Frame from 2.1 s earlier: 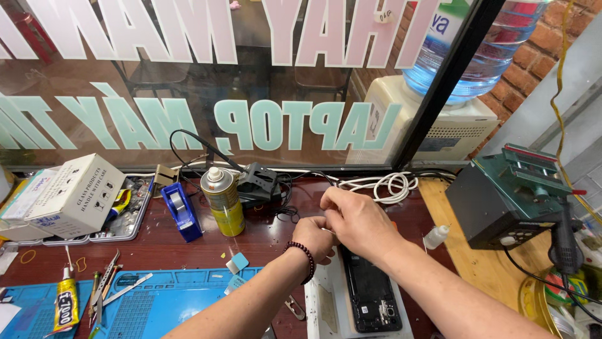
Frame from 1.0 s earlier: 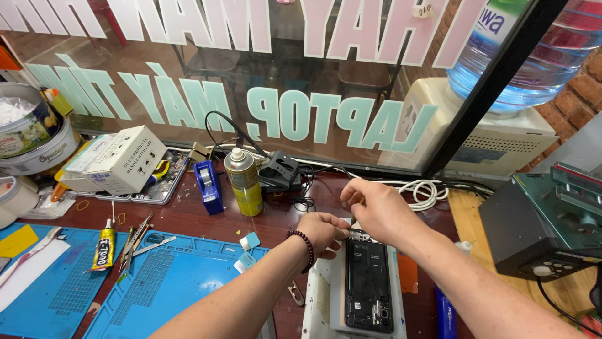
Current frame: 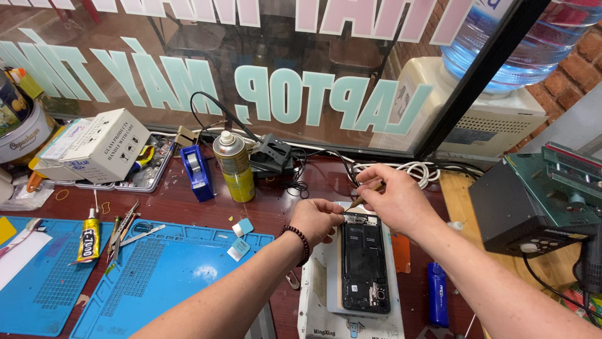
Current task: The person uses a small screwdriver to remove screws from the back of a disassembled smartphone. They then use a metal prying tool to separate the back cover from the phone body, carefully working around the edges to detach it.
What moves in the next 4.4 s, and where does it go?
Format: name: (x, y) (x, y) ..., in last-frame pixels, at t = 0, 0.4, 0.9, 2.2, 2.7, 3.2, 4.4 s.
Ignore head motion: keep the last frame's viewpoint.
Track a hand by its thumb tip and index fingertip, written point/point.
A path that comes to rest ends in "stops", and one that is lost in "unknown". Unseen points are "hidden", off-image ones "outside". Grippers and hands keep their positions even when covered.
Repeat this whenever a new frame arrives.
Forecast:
small gold precision screwdriver: (363, 197) (367, 198) (369, 201) (411, 238) (411, 239) (412, 251) (376, 218)
left hand: (343, 217)/(341, 214) (343, 218)/(341, 214) (340, 214)/(341, 209) (348, 215)/(354, 209) (335, 217)/(354, 201) (317, 217)/(318, 204) (309, 229)/(313, 225)
right hand: (359, 191)/(358, 182) (365, 192)/(362, 183) (371, 192)/(370, 184) (406, 230)/(403, 224) (406, 232)/(403, 227) (414, 241)/(411, 235) (371, 211)/(372, 202)

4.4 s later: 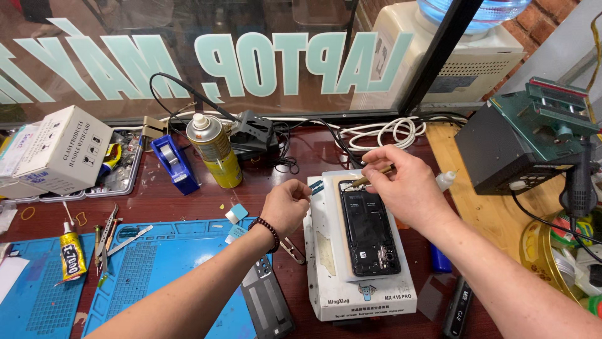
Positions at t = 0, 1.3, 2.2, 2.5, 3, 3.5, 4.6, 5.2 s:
small gold precision screwdriver: (371, 177) (421, 188) (409, 200) (406, 200) (397, 193) (389, 188) (370, 180) (351, 171)
left hand: (304, 200)/(307, 195) (339, 202)/(328, 198) (338, 202)/(328, 206) (337, 203)/(330, 206) (339, 202)/(329, 207) stops
right hand: (365, 171)/(365, 161) (430, 180)/(429, 172) (417, 192)/(415, 183) (415, 192)/(415, 183) (400, 185)/(401, 173) (390, 181)/(391, 168) (371, 175)/(367, 161) (348, 167)/(343, 157)

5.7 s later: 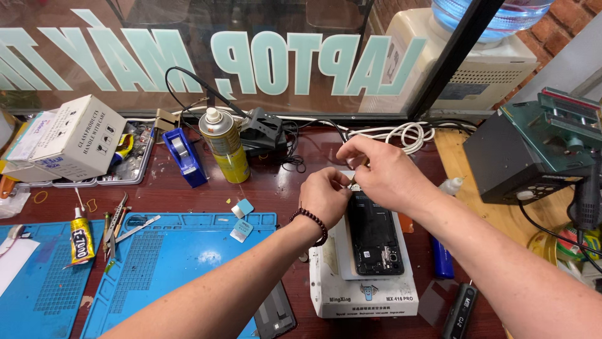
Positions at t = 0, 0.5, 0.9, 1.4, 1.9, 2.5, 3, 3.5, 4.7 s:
small gold precision screwdriver: (357, 177) (355, 174) (363, 173) (365, 170) (371, 173) (369, 172) (384, 172) (387, 173) (379, 172)
left hand: (347, 190)/(345, 185) (345, 190)/(344, 183) (345, 194)/(346, 187) (349, 193)/(346, 189) (347, 192)/(346, 188) (348, 193)/(346, 188) (321, 192)/(319, 193) (321, 204)/(320, 203) (320, 192)/(322, 188)
right hand: (354, 163)/(344, 156) (354, 162)/(340, 156) (357, 165)/(345, 154) (364, 160)/(351, 152) (370, 164)/(360, 151) (367, 162)/(359, 148) (382, 162)/(372, 151) (388, 164)/(378, 152) (372, 154)/(382, 151)

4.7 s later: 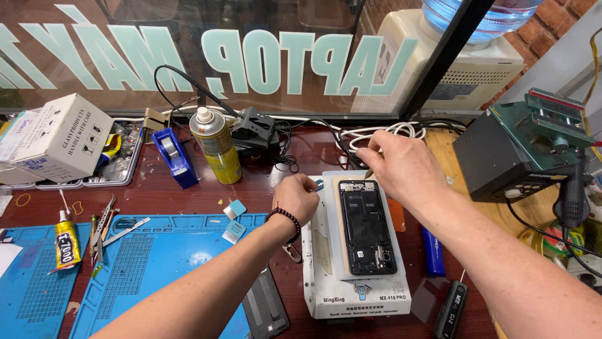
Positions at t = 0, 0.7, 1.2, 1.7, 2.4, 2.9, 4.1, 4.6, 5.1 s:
left hand: (313, 191)/(315, 187) (344, 187)/(341, 181) (343, 187)/(340, 182) (344, 187)/(340, 182) (349, 185)/(343, 178) (317, 190)/(315, 191) (324, 204)/(323, 202) (317, 187)/(319, 185) (341, 180)/(342, 173)
right hand: (365, 154)/(374, 150) (369, 164)/(366, 152) (371, 157)/(360, 152) (372, 156)/(364, 150) (379, 157)/(372, 143) (383, 163)/(377, 148) (362, 160)/(346, 153) (360, 160)/(359, 153) (363, 158)/(349, 153)

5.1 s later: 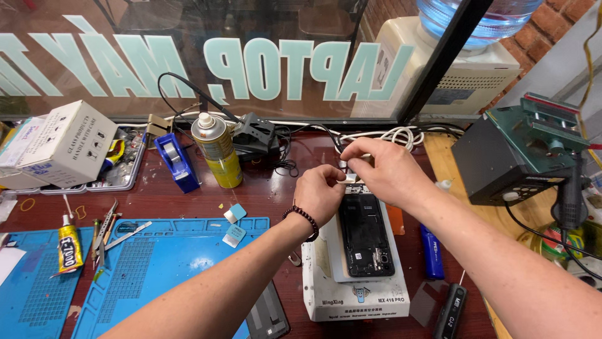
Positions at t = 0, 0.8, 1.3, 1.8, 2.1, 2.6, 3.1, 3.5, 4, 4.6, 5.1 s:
small gold precision screwdriver: (360, 174) (364, 174) (362, 172) (372, 169) (379, 176) (369, 180) (367, 178) (364, 176) (365, 177) (366, 176) (375, 175)
left hand: (340, 184)/(341, 178) (341, 188)/(342, 182) (342, 189)/(343, 182) (346, 183)/(342, 182) (312, 182)/(317, 177) (311, 200)/(312, 192) (317, 209)/(318, 192) (308, 203)/(313, 192) (311, 201)/(314, 191) (327, 177)/(328, 172) (340, 192)/(344, 181)
right hand: (361, 162)/(347, 157) (362, 158)/(351, 151) (369, 164)/(351, 155) (373, 164)/(368, 151) (383, 174)/(375, 157) (369, 173)/(367, 163) (357, 168)/(340, 163) (362, 165)/(347, 159) (363, 163)/(347, 157) (364, 169)/(349, 162) (376, 168)/(361, 159)

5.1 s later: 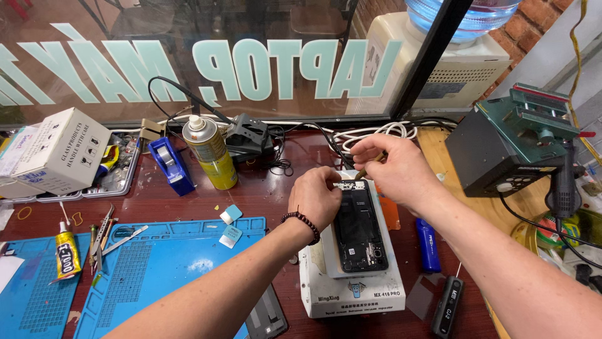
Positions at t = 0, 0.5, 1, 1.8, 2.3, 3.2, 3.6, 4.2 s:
small gold precision screwdriver: (367, 169) (371, 172) (370, 172) (389, 182) (398, 192) (405, 197) (397, 201) (400, 205)
left hand: (333, 188)/(338, 177) (332, 188)/(338, 169) (331, 188)/(336, 169) (349, 192)/(351, 190) (345, 198)/(349, 194) (338, 181)/(347, 163) (295, 187)/(290, 170) (313, 192)/(311, 182)
right hand: (367, 163)/(353, 154) (370, 167)/(359, 154) (369, 168)/(360, 154) (393, 174)/(385, 162) (398, 187)/(392, 174) (409, 188)/(403, 179) (407, 190)/(402, 180) (410, 194)/(406, 184)

